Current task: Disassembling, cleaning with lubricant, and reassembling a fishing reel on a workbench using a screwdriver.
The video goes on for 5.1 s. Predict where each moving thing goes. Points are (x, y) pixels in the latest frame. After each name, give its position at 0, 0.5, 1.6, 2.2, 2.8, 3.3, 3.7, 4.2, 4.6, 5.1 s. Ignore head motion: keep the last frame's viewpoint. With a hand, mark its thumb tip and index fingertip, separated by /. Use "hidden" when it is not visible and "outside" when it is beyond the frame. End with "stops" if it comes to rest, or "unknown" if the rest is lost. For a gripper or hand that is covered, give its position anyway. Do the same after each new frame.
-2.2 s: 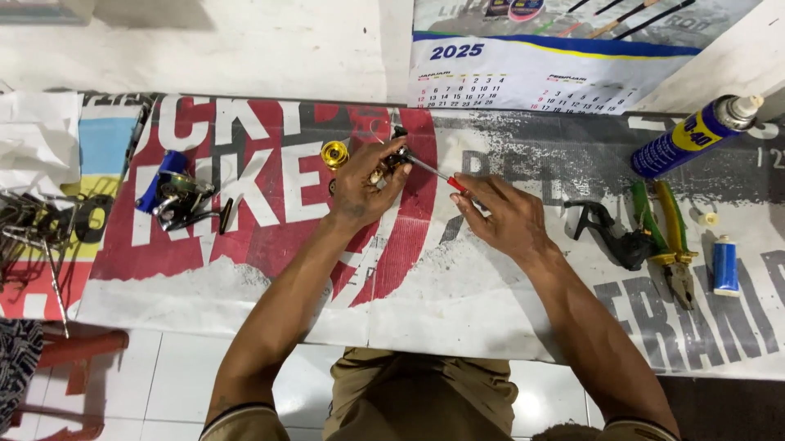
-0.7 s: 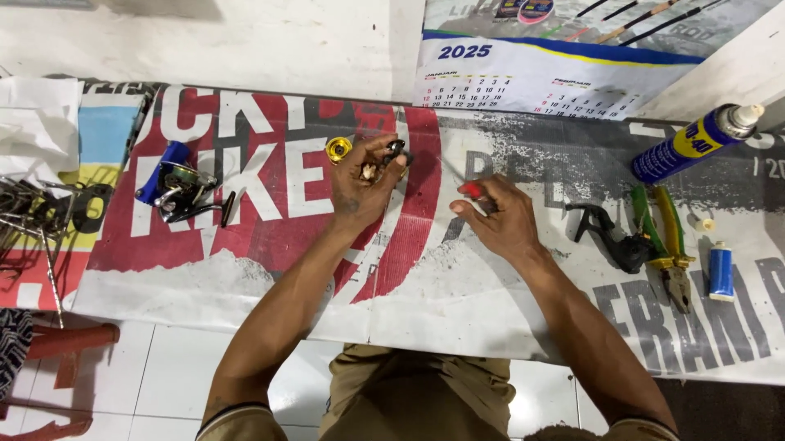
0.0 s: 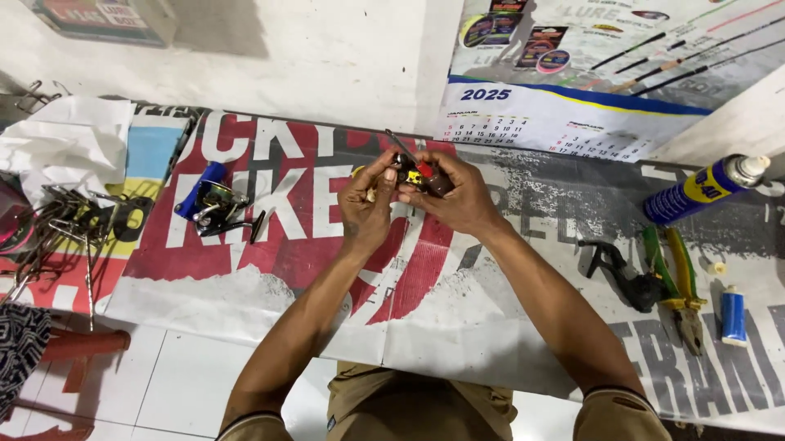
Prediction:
black reel rotor with wire bail: (410, 172) (417, 157) (421, 157) (399, 169) (400, 181) (426, 183) (458, 173) (430, 187) (413, 171) (397, 171)
red-collared screwdriver: (423, 168) (436, 155) (439, 142) (422, 162) (418, 173) (537, 220) (485, 197) (457, 167) (477, 177) (453, 171)
crumpled stained tissue wad: (370, 194) (377, 198) (380, 200) (397, 212) (391, 212) (425, 216) (457, 204) (442, 160) (458, 175) (433, 169)
left hand: (391, 171)/(391, 151) (397, 179)/(395, 160) (407, 183)/(407, 175) (367, 167)/(410, 165) (380, 165)/(403, 168) (409, 174)/(438, 172) (433, 169)/(468, 162) (422, 168)/(446, 165) (383, 153)/(412, 151) (370, 158)/(398, 154)
right hand: (403, 196)/(412, 160) (410, 177)/(425, 155) (420, 176)/(429, 153) (404, 188)/(414, 164) (417, 191)/(420, 174) (521, 233)/(533, 217) (455, 222)/(472, 203) (445, 178)/(457, 164) (460, 182)/(468, 180) (438, 179)/(447, 173)

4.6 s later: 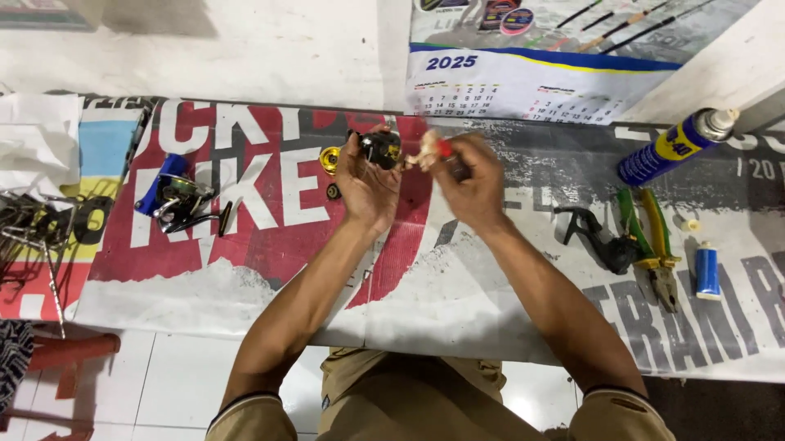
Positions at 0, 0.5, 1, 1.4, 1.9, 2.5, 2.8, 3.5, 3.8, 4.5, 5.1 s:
black reel rotor with wire bail: (380, 149) (364, 150) (348, 148) (351, 147) (356, 148) (400, 158) (419, 179) (322, 162) (304, 157) (291, 158) (294, 155)
red-collared screwdriver: (445, 151) (421, 146) (375, 184) (378, 180) (385, 205) (627, 199) (649, 209) (652, 227) stops
crumpled stained tissue wad: (426, 151) (401, 146) (365, 171) (356, 179) (355, 176) (393, 184) (412, 202) (316, 188) (302, 180) (290, 182) (292, 178)
left hand: (346, 132)/(378, 128) (334, 138)/(363, 133) (323, 148)/(362, 135) (321, 145)/(356, 134) (327, 143)/(362, 129) (372, 155)/(412, 148) (395, 165)/(432, 166) (283, 149)/(337, 150) (263, 151)/(314, 138) (250, 154)/(301, 143) (250, 148)/(304, 137)
right hand: (428, 158)/(436, 155) (407, 156)/(415, 150) (363, 196)/(372, 195) (374, 192)/(378, 177) (390, 213)/(382, 197) (617, 213)/(627, 203) (646, 222)/(659, 213) (497, 222)/(508, 193) (439, 232)/(442, 217) (372, 198)/(370, 183) (365, 192)/(358, 175)

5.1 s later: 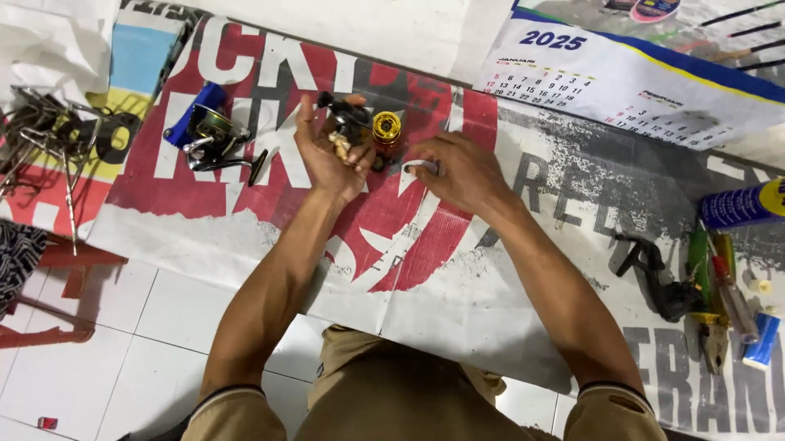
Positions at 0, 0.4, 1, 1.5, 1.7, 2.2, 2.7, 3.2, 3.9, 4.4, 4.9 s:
black reel rotor with wire bail: (347, 120) (378, 97) (459, 60) (466, 59) (445, 56) (442, 62) (446, 69) (422, 73) (429, 66) (429, 77) (404, 42)
crumpled stained tissue wad: (340, 146) (365, 123) (401, 112) (428, 105) (438, 102) (435, 102) hidden hidden hidden hidden (465, 69)
left hand: (301, 103)/(362, 101) (316, 65)/(391, 65) (406, 16)/(438, 17) (446, 42)/(477, 50) (421, 43)/(462, 74) (416, 40)/(445, 88) (425, 48)/(445, 96) (447, 95)/(417, 46) (473, 86)/(446, 36) (456, 94)/(449, 44) (414, 62)/(416, 37)
right hand: (414, 177)/(410, 155) (398, 163)/(394, 96) (504, 77)/(500, 46) (507, 67)/(505, 34) (459, 92)/(507, 2) (454, 91)/(494, 37) (457, 103)/(478, 32) (446, 125)/(468, 57) (483, 93)/(493, 43) (426, 89)/(429, 64) (474, 80)/(486, 59)

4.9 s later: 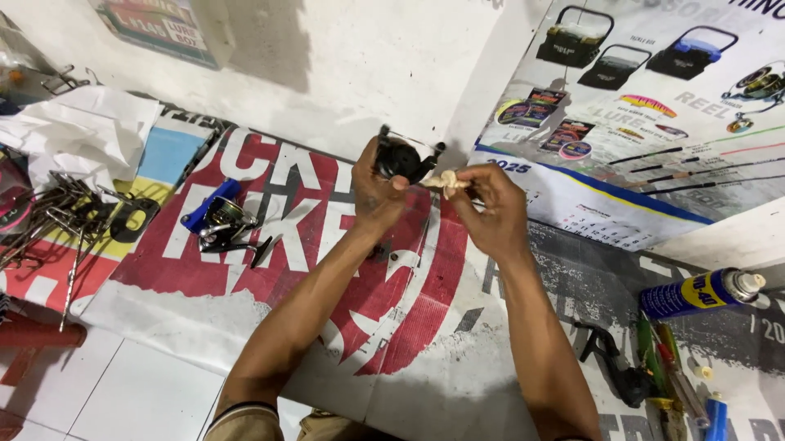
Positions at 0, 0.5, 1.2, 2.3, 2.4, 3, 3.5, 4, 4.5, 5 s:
black reel rotor with wire bail: (400, 162) (405, 175) (417, 180) (426, 175) (428, 175) (434, 179) (416, 163) (401, 178) (428, 195) (402, 189)
crumpled stained tissue wad: (444, 181) (417, 189) (428, 196) (419, 191) (421, 191) (429, 195) (457, 193) (436, 195) (442, 188) (420, 203)
left hand: (408, 177)/(408, 158) (401, 220)/(417, 173) (426, 242)/(417, 182) (405, 207)/(425, 193) (401, 199)/(428, 195) (433, 163)/(441, 179) (395, 131)/(440, 145) (387, 139)/(432, 168) (426, 140)/(467, 160) (383, 147)/(424, 167)
right hand: (451, 189)/(459, 176) (430, 199)/(421, 180) (421, 198)/(427, 190) (434, 205)/(418, 192) (434, 205)/(420, 196) (432, 212)/(427, 212) (467, 202)/(460, 198) (445, 200)/(447, 190) (446, 187)/(447, 174) (423, 206)/(427, 192)

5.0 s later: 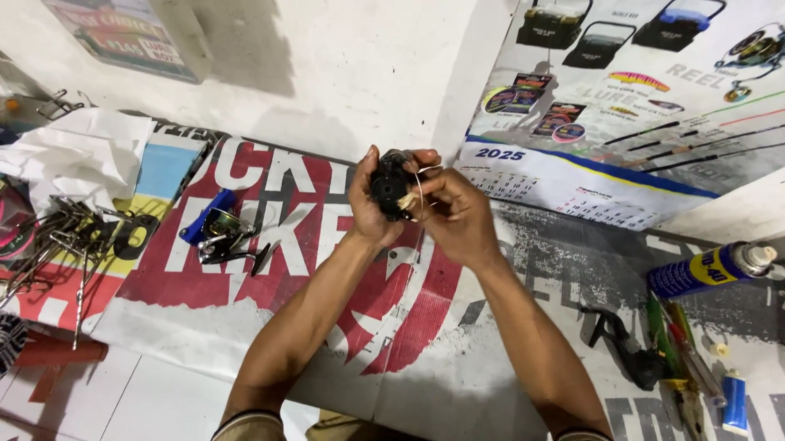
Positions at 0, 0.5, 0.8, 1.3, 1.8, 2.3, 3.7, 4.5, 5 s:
black reel rotor with wire bail: (391, 187) (390, 194) (395, 191) (398, 196) (421, 196) (422, 197) (417, 186) (418, 194) (409, 183)
crumpled stained tissue wad: (410, 200) (422, 194) (421, 193) (419, 204) (442, 180) (440, 189) (433, 177) (467, 161) (489, 150)
left hand: (369, 146)/(412, 163) (380, 138)/(418, 175) (380, 154)/(414, 169) (380, 148)/(430, 167) (414, 156)/(453, 143) (415, 163)/(436, 167) (403, 152)/(431, 174) (424, 177)/(450, 165) (432, 191)/(428, 158)
right hand: (413, 203)/(416, 188) (434, 194)/(430, 180) (430, 194)/(430, 176) (428, 211)/(428, 196) (442, 182)/(449, 168) (440, 178)/(446, 177) (435, 196)/(425, 175) (433, 206)/(431, 189) (499, 164)/(503, 134)

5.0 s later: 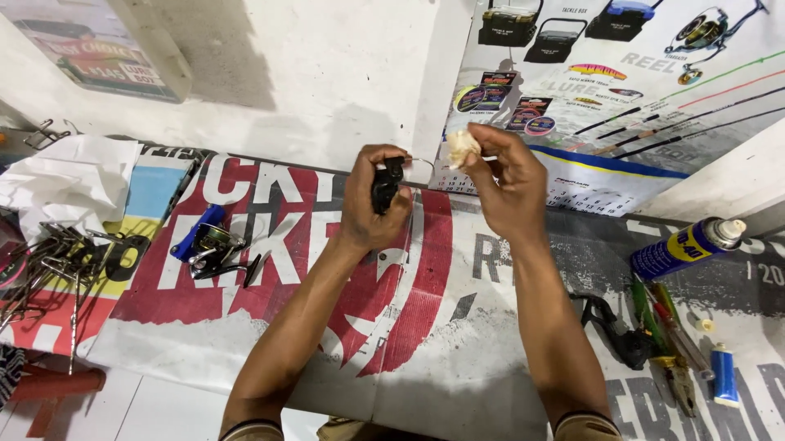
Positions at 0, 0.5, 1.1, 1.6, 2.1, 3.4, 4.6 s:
black reel rotor with wire bail: (388, 184) (401, 191) (393, 188) (396, 202) (397, 192) (405, 196) (388, 188)
crumpled stained tissue wad: (461, 147) (416, 182) (428, 198) (429, 202) (455, 164) (476, 143) (414, 169)
left hand: (410, 190)/(404, 159) (416, 191)/(410, 164) (411, 188)/(388, 165) (419, 201)/(384, 177) (411, 185)/(372, 156) (422, 193)/(353, 131) (384, 173)/(396, 144)
right hand: (472, 159)/(473, 130) (426, 192)/(414, 183) (446, 205)/(427, 204) (448, 217)/(431, 216) (465, 182)/(451, 176) (487, 158)/(478, 147) (420, 184)/(405, 175)

